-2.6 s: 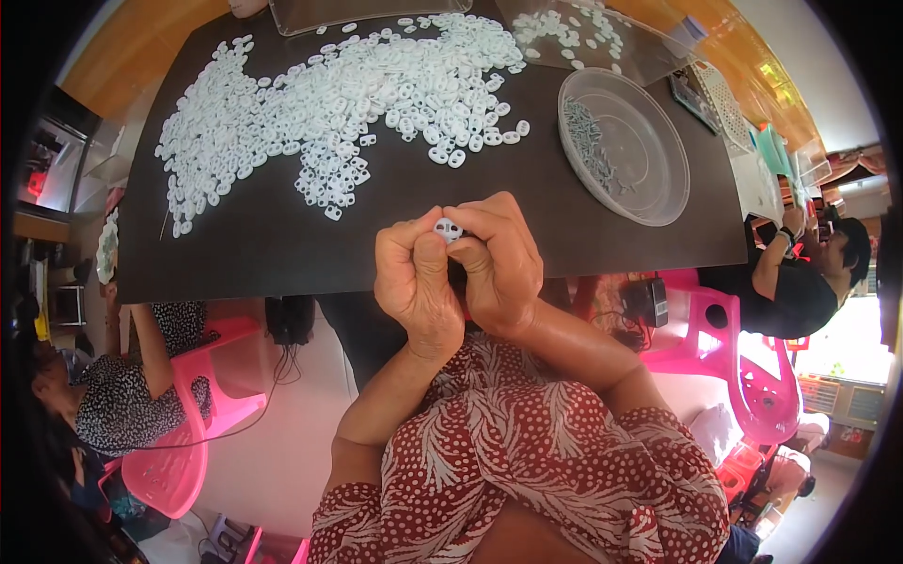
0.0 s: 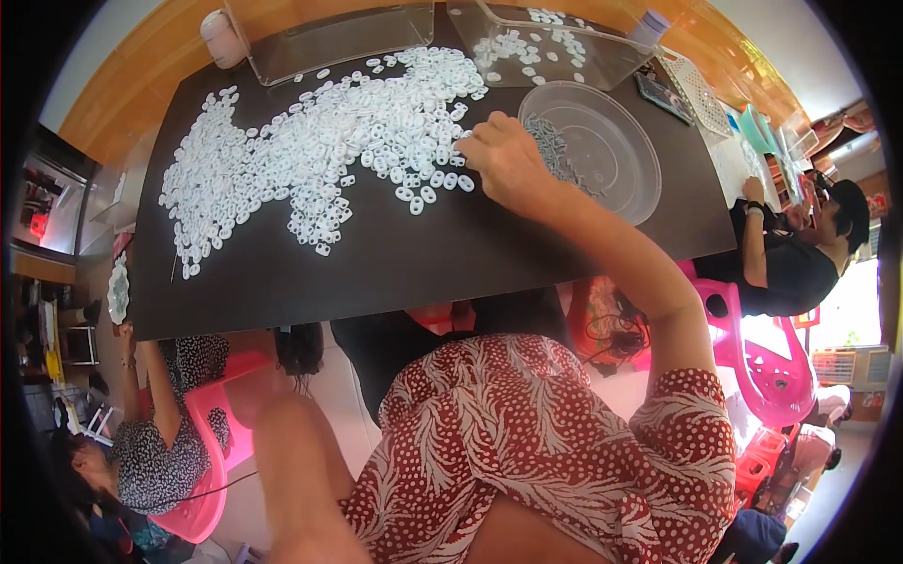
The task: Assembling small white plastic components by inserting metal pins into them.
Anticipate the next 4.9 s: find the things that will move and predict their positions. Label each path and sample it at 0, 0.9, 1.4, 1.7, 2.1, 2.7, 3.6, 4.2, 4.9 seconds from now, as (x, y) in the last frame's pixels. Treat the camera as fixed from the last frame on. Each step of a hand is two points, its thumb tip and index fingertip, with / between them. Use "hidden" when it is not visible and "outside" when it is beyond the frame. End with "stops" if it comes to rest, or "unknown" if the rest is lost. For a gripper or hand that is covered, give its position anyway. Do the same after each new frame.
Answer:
white plastic cord lock insert: hidden hidden (434, 245) (439, 246) (445, 248) (441, 243) (425, 249) (414, 245) (410, 245)
small metal spring pin: hidden hidden hidden hidden hidden (538, 202) (435, 251) (423, 243) (419, 246)
right hand: (480, 164)/(475, 164) (458, 187)/(464, 183) (444, 242)/(447, 230) (571, 192)/(570, 183) (601, 197)/(604, 195) (549, 207)/(553, 199) (444, 254)/(444, 242) (432, 245)/(432, 236) (430, 246)/(431, 243)

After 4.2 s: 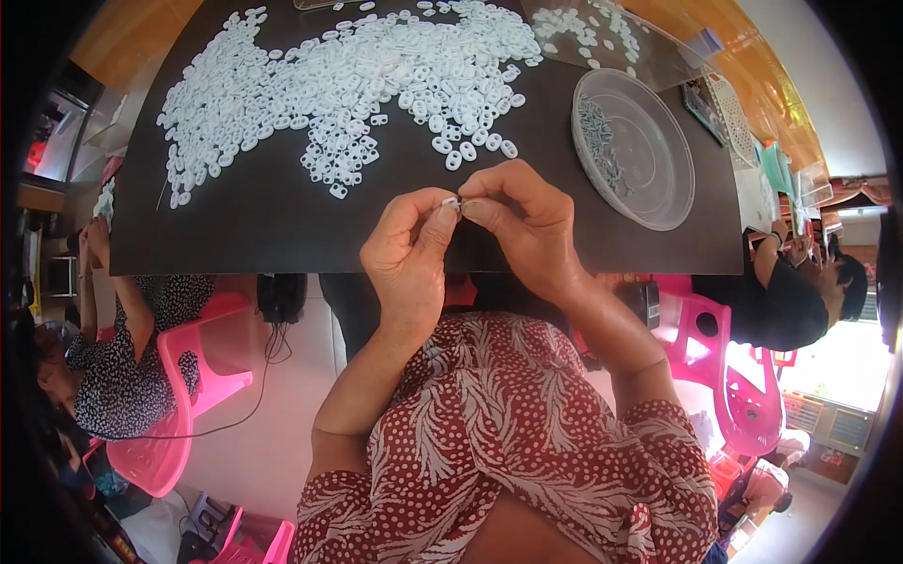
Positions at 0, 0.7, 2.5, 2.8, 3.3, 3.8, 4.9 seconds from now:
white oval plastic shell: (508, 148) (508, 148) (467, 194) (464, 194) (454, 202) stops
right hand: (469, 207)/(472, 196) (464, 207)/(465, 204) (479, 192)/(472, 183) (476, 195)/(471, 187) (469, 202)/(464, 195) (469, 210)/(462, 201) (463, 227)/(461, 197)

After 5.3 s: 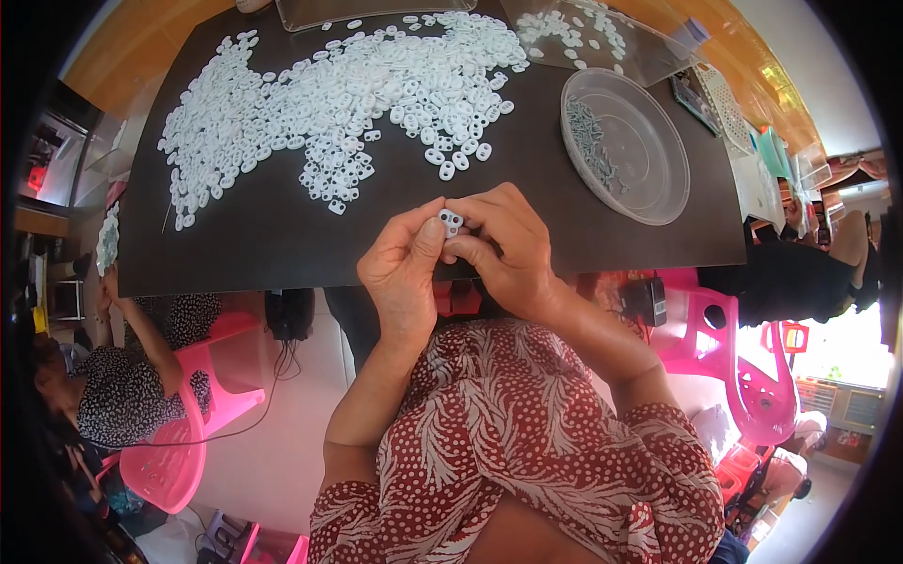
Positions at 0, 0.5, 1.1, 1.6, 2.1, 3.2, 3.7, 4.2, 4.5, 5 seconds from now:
white plastic cord lock insert: (449, 228) (451, 227) (447, 232) (448, 232) (444, 230) (445, 234) (447, 230) (558, 82) outside hidden
white oval plastic shell: (450, 219) (452, 219) (447, 225) (449, 226) (445, 222) (445, 230) (449, 227) (558, 79) outside hidden
left hand: (437, 223)/(441, 201) (440, 227)/(441, 202) (426, 232)/(435, 221) (427, 235)/(437, 225) (423, 229)/(431, 208) (429, 234)/(435, 217) (431, 228)/(434, 217) (406, 154)/(419, 141) (407, 149)/(419, 137) (430, 148)/(446, 139)
right hand: (460, 237)/(457, 206) (463, 236)/(462, 204) (454, 239)/(455, 211) (453, 237)/(455, 209) (452, 239)/(456, 210) (446, 240)/(452, 220) (450, 234)/(453, 223) (563, 91)/(571, 87) outside (604, 15)/(604, 7)

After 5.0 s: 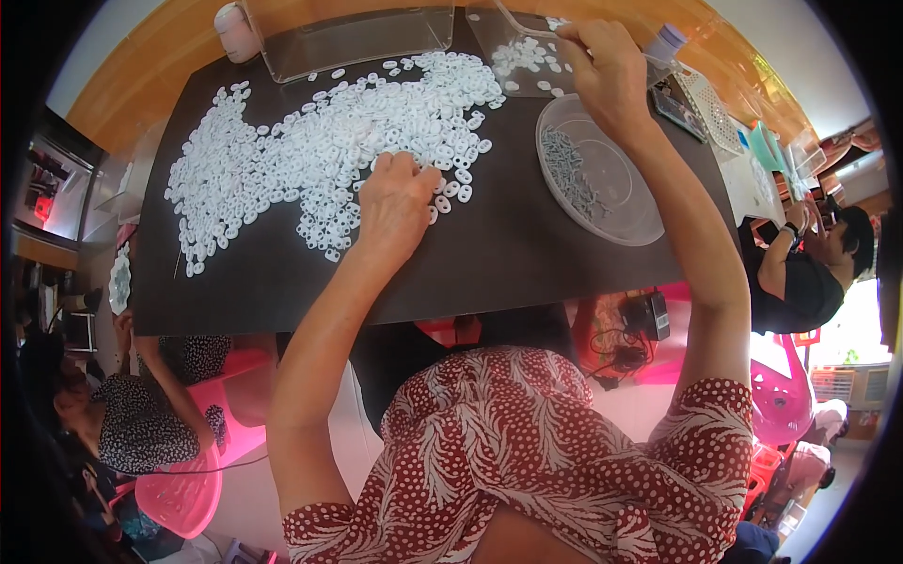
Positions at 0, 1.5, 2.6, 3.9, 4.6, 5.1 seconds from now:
white plastic cord lock insert: hidden (448, 237) (447, 238) (427, 248) (425, 251) (430, 256)
small metal spring pin: hidden hidden (531, 203) (438, 248) (436, 253) (438, 255)
left hand: (418, 192)/(431, 183) (446, 237)/(447, 224) (451, 237)/(455, 230) (422, 247)/(426, 236) (424, 253)/(426, 246) (429, 256)/(433, 251)
right hand: (569, 44)/(568, 35) (614, 205)/(616, 199) (550, 208)/(546, 202) (453, 250)/(449, 231) (449, 254)/(446, 234) (449, 256)/(445, 239)

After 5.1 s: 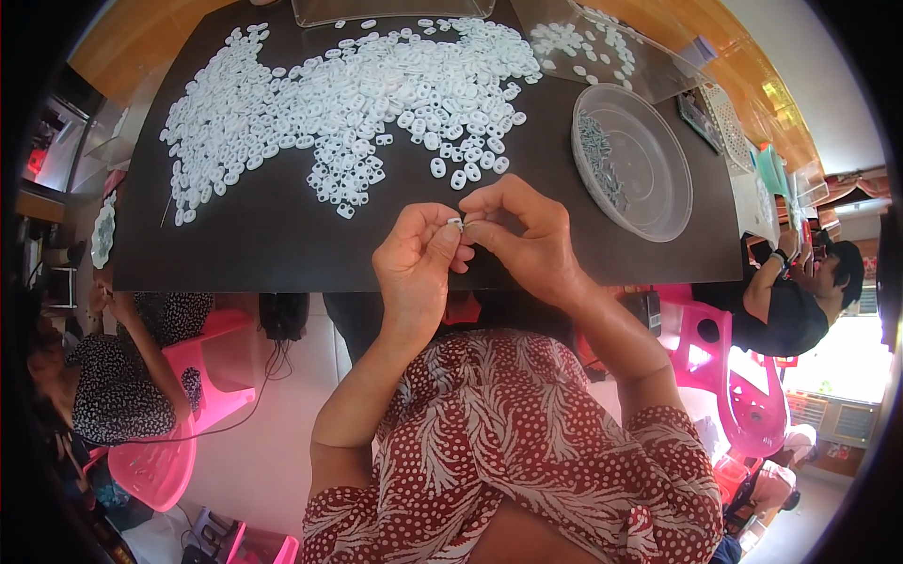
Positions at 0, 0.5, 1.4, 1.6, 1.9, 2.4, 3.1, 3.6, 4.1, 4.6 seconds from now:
white plastic cord lock insert: (454, 223) (455, 227) (411, 208) (410, 209) (408, 210) (430, 217) (438, 223) (436, 220) (442, 220) (447, 226)
small metal spring pin: (463, 223) (449, 217) (423, 205) (421, 206) (418, 206) (440, 211) (442, 218) hidden hidden hidden
white oval plastic shell: (437, 168) (437, 168) (438, 169) (430, 168) (430, 167) (451, 196) (448, 210) (440, 212) (444, 212) (449, 219)
left hand: (454, 222)/(458, 218) (456, 227)/(459, 228) (405, 205)/(409, 202) unknown
right hand: (474, 225)/(474, 207) (468, 229)/(469, 218) (459, 169)/(449, 167) (452, 169)/(446, 169) (447, 164)/(441, 162) (464, 197)/(453, 188) (462, 209)/(453, 204) (460, 213)/(452, 206) (455, 233)/(450, 204) (462, 237)/(456, 210)

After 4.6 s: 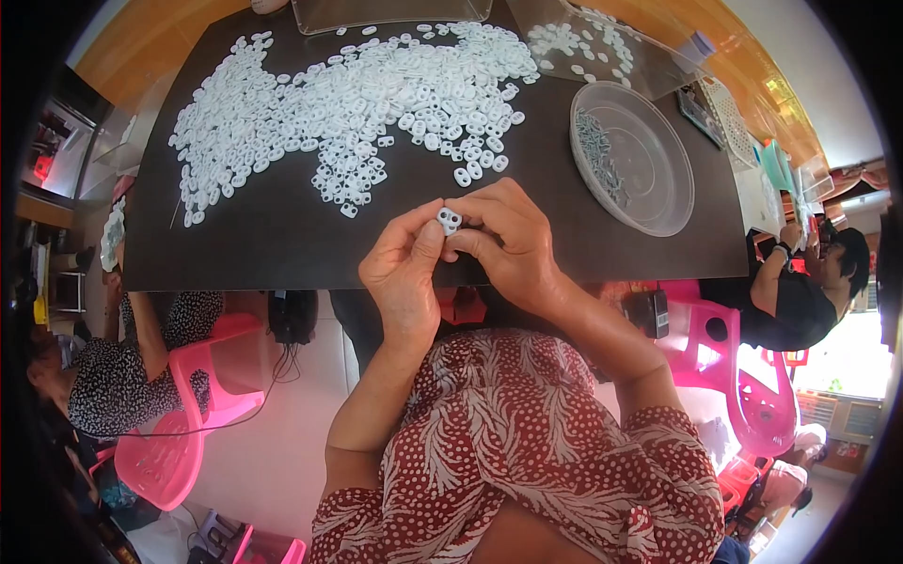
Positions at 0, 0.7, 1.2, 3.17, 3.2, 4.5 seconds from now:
white plastic cord lock insert: (447, 224) (447, 230) (445, 232) (437, 243) (437, 242) (447, 229)
white oval plastic shell: (449, 217) (447, 222) (444, 224) (438, 234) (438, 234) (451, 225)
left hand: (435, 223)/(438, 202) (441, 229)/(436, 203) (437, 231)/(434, 206) (418, 244)/(420, 225) (418, 245)/(420, 225) (421, 232)/(428, 213)
right hand: (463, 235)/(456, 208) (460, 242)/(456, 209) (457, 243)/(450, 210) (442, 251)/(444, 216) (442, 251)/(444, 217) (456, 229)/(459, 211)

